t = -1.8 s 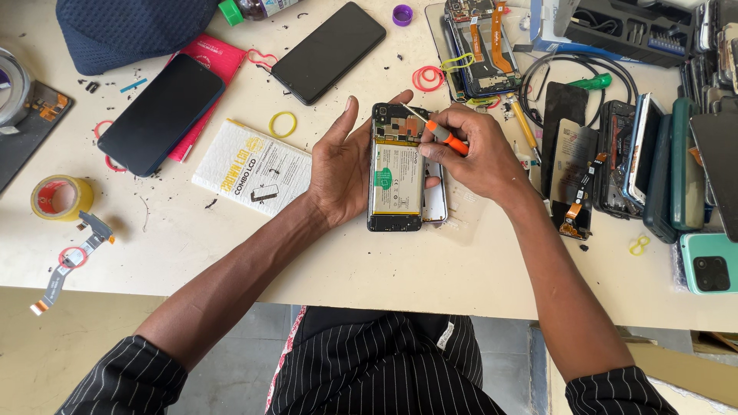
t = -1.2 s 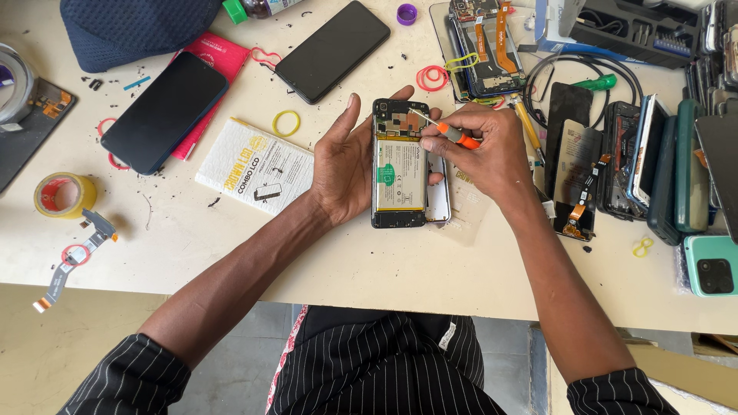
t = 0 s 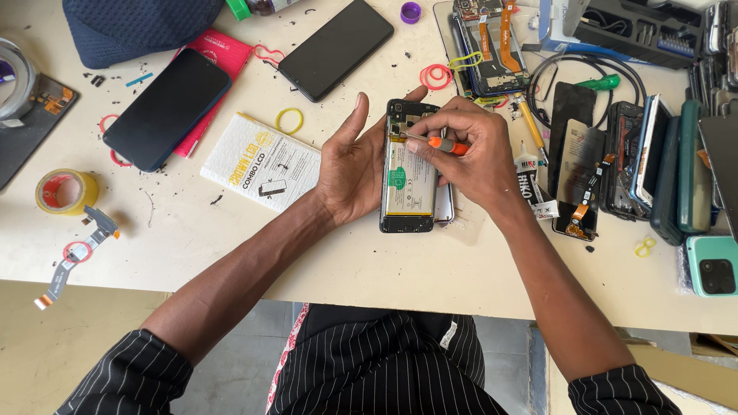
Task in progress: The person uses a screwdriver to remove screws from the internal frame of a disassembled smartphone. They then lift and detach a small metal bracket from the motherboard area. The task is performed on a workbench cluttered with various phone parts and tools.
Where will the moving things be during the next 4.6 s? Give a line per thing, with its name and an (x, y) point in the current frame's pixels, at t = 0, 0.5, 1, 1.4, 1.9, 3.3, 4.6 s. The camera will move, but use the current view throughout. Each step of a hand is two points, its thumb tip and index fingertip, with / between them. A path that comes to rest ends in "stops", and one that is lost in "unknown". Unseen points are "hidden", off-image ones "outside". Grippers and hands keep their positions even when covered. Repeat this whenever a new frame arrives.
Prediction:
opened smartphone with exposed battery: (409, 166) (409, 170) (408, 165) (406, 166) (393, 176) (372, 177) (372, 176)
orange and grey screwdriver: (436, 142) (429, 139) (433, 145) (439, 143) (488, 92) (455, 131) (456, 132)
left hand: (356, 95)/(425, 94) (352, 94)/(428, 96) (344, 93)/(419, 93) (352, 93)/(423, 91) (356, 94)/(424, 107) (354, 92)/(399, 118) (365, 90)/(405, 121)
right hand: (408, 147)/(409, 131) (412, 155)/(418, 147) (409, 158)/(408, 136) (416, 159)/(414, 144) (476, 101)/(471, 81) (458, 130)/(457, 124) (454, 135)/(454, 124)

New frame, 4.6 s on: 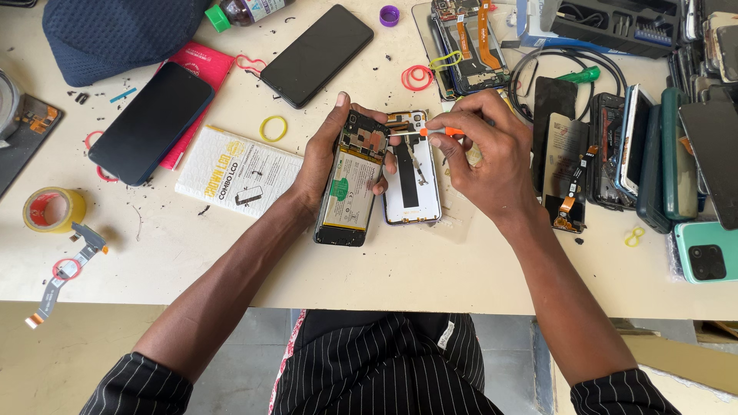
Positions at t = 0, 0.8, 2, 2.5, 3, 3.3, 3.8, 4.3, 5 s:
orange and grey screwdriver: (431, 131) (425, 134) (425, 131) (433, 122) (435, 131) (435, 128) (433, 129) (433, 131) (442, 121)
right hand: (430, 134)/(428, 125) (420, 145)/(424, 123) (428, 127)/(428, 105) (432, 117)/(432, 101) (441, 114)/(438, 104) (433, 125)/(435, 102) (436, 118)/(437, 104) (441, 116)/(438, 106) (460, 130)/(441, 114)

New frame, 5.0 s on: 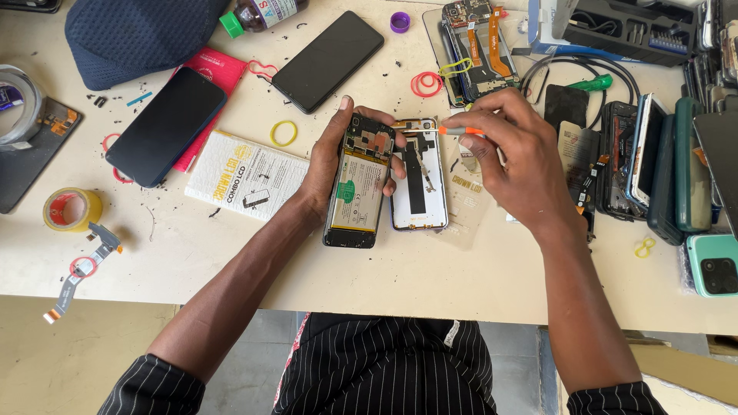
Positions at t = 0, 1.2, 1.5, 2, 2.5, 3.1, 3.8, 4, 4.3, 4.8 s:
orange and grey screwdriver: (450, 130) (476, 132) (476, 123) (432, 136) stops
left hand: (343, 98)/(390, 126) (363, 106)/(420, 146) (355, 100)/(416, 136) (353, 99)/(397, 135) (353, 101)/(399, 135) (362, 105)/(408, 134) (361, 106)/(405, 136) (361, 107)/(405, 134) (359, 105)/(398, 138) (361, 106)/(398, 140)
right hand: (467, 139)/(449, 124) (490, 128)/(475, 122) (489, 124)/(479, 111) (444, 142)/(434, 131) (441, 141)/(431, 128) (437, 142)/(431, 132) (441, 140)/(432, 128) (434, 145)/(431, 125) (442, 133)/(438, 116) (450, 127)/(443, 118)

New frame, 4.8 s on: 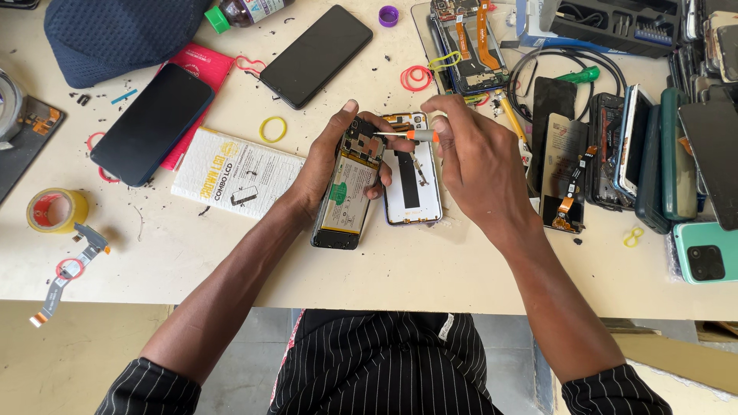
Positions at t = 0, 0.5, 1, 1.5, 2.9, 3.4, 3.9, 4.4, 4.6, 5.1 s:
orange and grey screwdriver: (417, 135) (414, 130) (415, 131) (414, 130) (419, 131) (442, 115) (410, 132) stops
right hand: (439, 123)/(432, 113) (419, 140)/(415, 119) (428, 139)/(415, 111) (425, 138)/(415, 110) (442, 137)/(418, 123) (447, 115)/(446, 103) (415, 140)/(412, 128) stops

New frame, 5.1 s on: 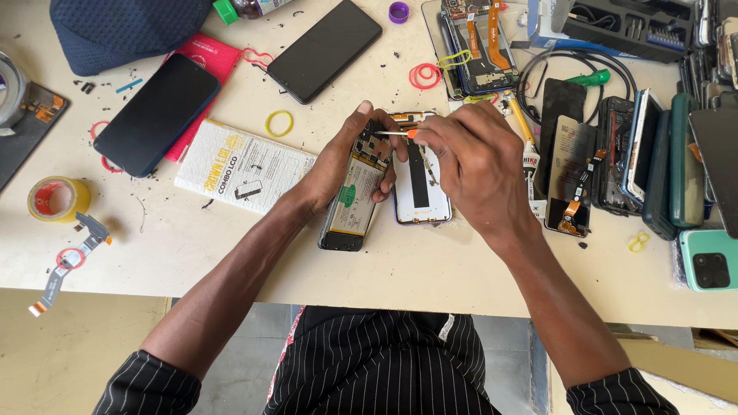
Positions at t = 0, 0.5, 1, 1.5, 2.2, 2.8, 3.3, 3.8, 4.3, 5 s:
right hand: (423, 136)/(426, 123) (423, 142)/(416, 126) (428, 137)/(428, 121) (423, 145)/(421, 121) (423, 137)/(421, 103) (419, 144)/(427, 107) (423, 137)/(417, 100) (431, 135)/(423, 109) (438, 123)/(433, 105) (434, 128)/(430, 108)

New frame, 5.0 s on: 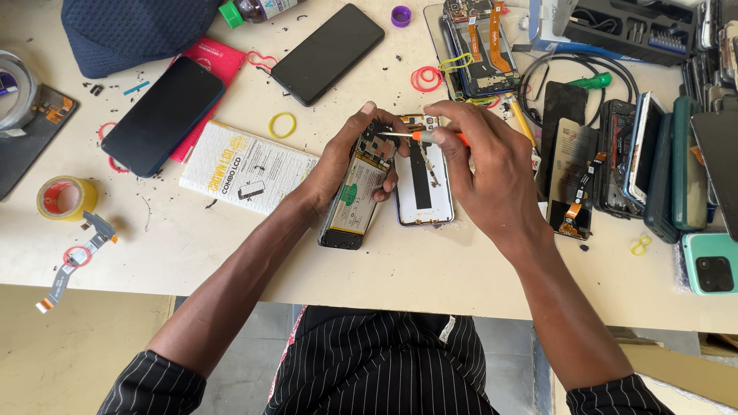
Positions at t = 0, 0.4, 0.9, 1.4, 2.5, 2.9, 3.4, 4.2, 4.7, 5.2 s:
orange and grey screwdriver: (426, 136) (425, 137) (425, 138) (432, 133) (468, 127) (464, 136) (468, 122) (438, 130) (427, 132) (426, 126)
left hand: (367, 104)/(400, 135) (366, 102)/(401, 134) (364, 102)/(401, 135) (366, 101)/(401, 135) (375, 109)/(418, 131) (375, 108)/(420, 140) (375, 109)/(418, 143) (369, 107)/(415, 138) (364, 103)/(418, 133) (368, 103)/(397, 153)
right hand: (436, 129)/(433, 110) (431, 139)/(433, 110) (432, 140)/(435, 117) (453, 137)/(432, 120) (478, 137)/(469, 116) (476, 144)/(461, 125) (475, 129)/(472, 111) (445, 136)/(439, 123) (439, 133)/(427, 120) (430, 123)/(430, 119)

